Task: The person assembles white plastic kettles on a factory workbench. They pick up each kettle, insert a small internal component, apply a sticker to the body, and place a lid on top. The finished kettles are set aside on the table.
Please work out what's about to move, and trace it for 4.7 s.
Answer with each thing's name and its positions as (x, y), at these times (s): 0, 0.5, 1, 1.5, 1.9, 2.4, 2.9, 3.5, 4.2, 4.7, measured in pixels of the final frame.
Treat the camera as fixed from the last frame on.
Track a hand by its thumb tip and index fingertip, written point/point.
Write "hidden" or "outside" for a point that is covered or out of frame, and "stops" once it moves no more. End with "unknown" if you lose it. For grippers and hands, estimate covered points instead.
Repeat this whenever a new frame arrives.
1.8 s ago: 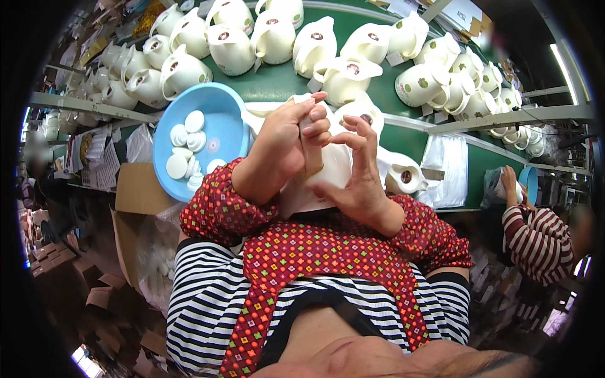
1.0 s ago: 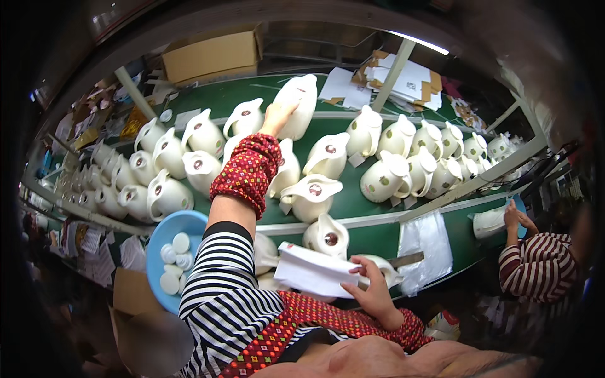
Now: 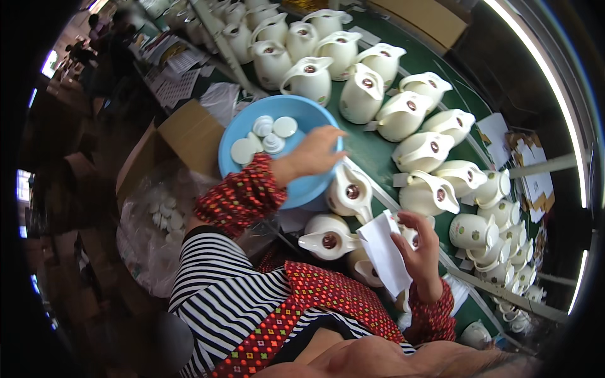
round white lid: hidden hidden hidden hidden hidden (330, 118) (431, 142) hidden hidden (444, 152)
round white lid: hidden hidden hidden hidden hidden (334, 111) hidden hidden (469, 124) (469, 124)
left hand: (341, 156)/(341, 135) (263, 162)/(262, 150) (268, 131)/(270, 119) (267, 142)/(266, 131) (264, 141)/(264, 132) (325, 131)/(330, 109) (429, 155)/(444, 148) (477, 123)/(479, 119) (473, 164)/(480, 148) (457, 213)/(461, 183)
right hand: (389, 236)/(399, 215) (282, 155)/(275, 133) (272, 154)/(273, 134) (274, 162)/(273, 145) (274, 155)/(276, 138) (449, 197)/(451, 177) (457, 200)/(468, 180) (461, 170)/(468, 154) (471, 177)/(482, 165) (477, 193)/(473, 170)

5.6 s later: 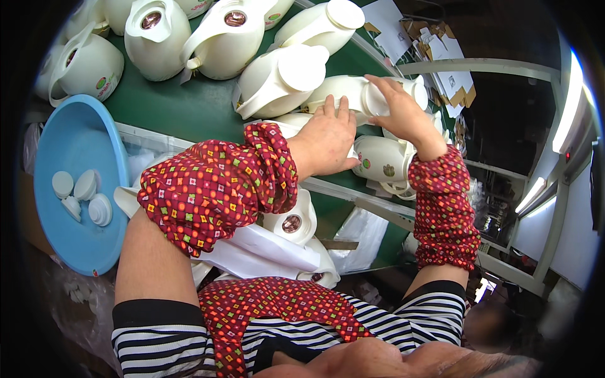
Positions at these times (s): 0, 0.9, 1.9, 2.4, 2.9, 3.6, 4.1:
white plastic kettle: (288, 127) (288, 127) (288, 127) (288, 127) (288, 127) (317, 150) (321, 151)
white plastic kettle: (340, 94) (340, 94) (356, 100) (355, 102) (351, 97) (367, 114) (367, 114)
round white lid: (376, 99) (374, 102) (372, 99) (368, 96) (377, 90) (402, 117) (402, 117)
left hand: (350, 158)/(347, 111) (352, 158)/(347, 113) (359, 145)/(341, 87) (361, 146)/(338, 88) (362, 152)/(338, 94) (300, 167)/(319, 116) (307, 163)/(324, 122)
right hand: (367, 105)/(373, 75) (380, 116)/(366, 99) (361, 108)/(384, 83) (357, 94)/(381, 86) (364, 81)/(390, 86) (326, 172)/(350, 130) (348, 167)/(333, 141)

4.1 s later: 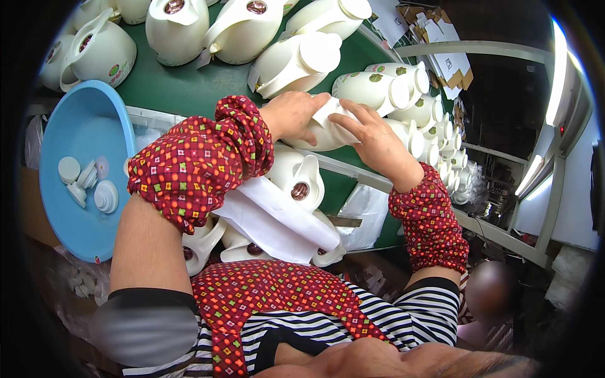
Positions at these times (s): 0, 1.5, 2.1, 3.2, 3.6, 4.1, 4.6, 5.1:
white plastic kettle: (293, 66) (293, 66) (294, 64) (294, 66) (297, 69) (313, 71) hidden hidden
round white lid: (344, 126) (339, 114) (358, 128) stops
round white lid: (320, 52) (320, 52) (324, 56) (319, 57) (325, 63) (343, 61) stops
round white lid: (355, 8) (355, 8) (355, 8) (355, 8) (355, 8) (364, 13) (362, 20) (360, 21)
left hand: (310, 140)/(325, 99) (309, 135)/(318, 100) (303, 94)/(293, 88) (308, 98)/(293, 91) (315, 106)/(301, 99) (326, 103)/(310, 80) (359, 83)/(347, 47) (354, 88)/(343, 50)
right hand: (351, 141)/(335, 116) (332, 111)/(359, 105) (335, 76)/(341, 43) (317, 67)/(325, 44) (318, 70)/(331, 45) (349, 21)/(378, 14) (362, 40)/(357, 9) (354, 32)/(362, 10)

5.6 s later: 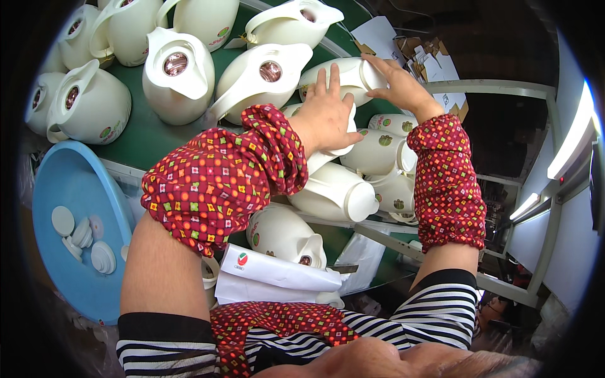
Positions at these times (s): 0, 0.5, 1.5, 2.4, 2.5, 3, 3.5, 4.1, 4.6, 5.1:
round white lid: (374, 75) (375, 66) hidden hidden (392, 69) (392, 69) (392, 69) hidden hidden hidden
round white lid: hidden hidden (106, 175) (124, 183) (125, 192) (155, 213) (324, 48) stops
round white lid: hidden hidden hidden hidden hidden hidden (336, 88) (366, 13) (357, 19) (363, 24)
round white lid: hidden hidden hidden (85, 204) (84, 208) (140, 79) (191, 30) outside outside outside
round white lid: hidden hidden (72, 169) (67, 169) (65, 178) (142, 17) (239, 36) stops
left hand: (353, 137)/(345, 94) (366, 131)/(352, 94) (96, 172)/(75, 156) (87, 174)/(80, 148) (80, 173)/(75, 152) (174, 20)/(181, 18) (238, 7)/(212, 6) outside (314, 21)/outside (351, 62)/(335, 28)
right hand: (370, 92)/(365, 54) (364, 55)/(388, 70) (109, 210)/(88, 179) (125, 205)/(115, 191) (134, 228)/(120, 206) (153, 229)/(130, 159) (326, 92)/(335, 39) (362, 15)/(374, 2) (352, 28)/(373, 18) (368, 44)/(359, 8)

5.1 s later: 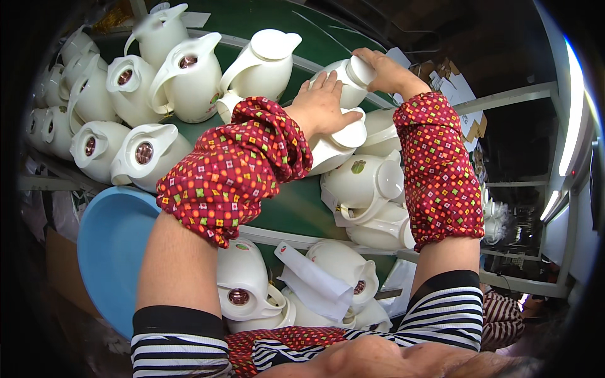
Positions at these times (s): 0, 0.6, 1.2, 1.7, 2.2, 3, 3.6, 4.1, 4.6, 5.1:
round white lid: (243, 125) (243, 125) (243, 125) (243, 125) (243, 125) (243, 125) (243, 125) (243, 125) (255, 133) (263, 130)
left hand: (358, 115)/(336, 80) (360, 115)/(336, 80) (362, 117)/(329, 79) (332, 155)/(319, 119) (312, 182)/(316, 143) (309, 178)/(319, 139) (305, 180)/(317, 139) (310, 190)/(311, 159) (269, 159)/(257, 92) (268, 160)/(254, 87)
right hand: (370, 90)/(354, 54) (354, 79)/(359, 53) (345, 62)/(373, 73) (336, 136)/(351, 110) (364, 144)/(336, 127) (360, 151)/(358, 113) (347, 154)/(350, 112) (314, 116)/(352, 102) (283, 144)/(262, 105) (272, 149)/(279, 102)

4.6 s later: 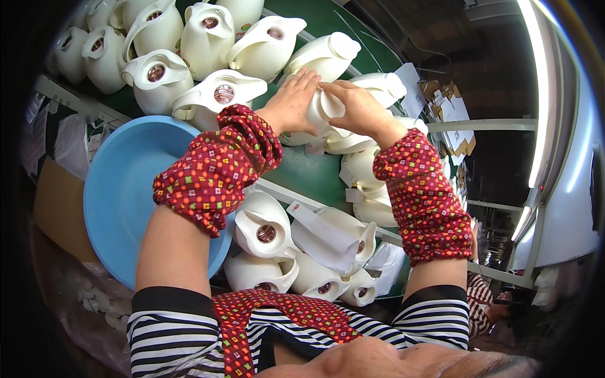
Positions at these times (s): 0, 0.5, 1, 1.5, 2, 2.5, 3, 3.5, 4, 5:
white sticker sheet: (325, 237) (325, 237) (325, 237) (325, 237) (325, 237) (325, 237) (325, 237) (325, 237) (316, 239) (324, 327)
left hand: (311, 128)/(318, 75) (309, 129)/(316, 70) (307, 128)/(319, 74) (304, 128)/(318, 78) (338, 87)/(326, 59) (339, 93)/(319, 63) (340, 93)/(321, 63) (351, 92)/(333, 72) (324, 184)/(344, 152) (324, 289)/(320, 286)
right hand: (332, 117)/(323, 85) (325, 119)/(334, 87) (327, 124)/(331, 86) (313, 110)/(344, 101) (345, 62)/(338, 35) (341, 62)/(348, 35) (340, 59)/(344, 36) (350, 44)/(357, 47) (328, 232)/(333, 226) (336, 309)/(348, 304)

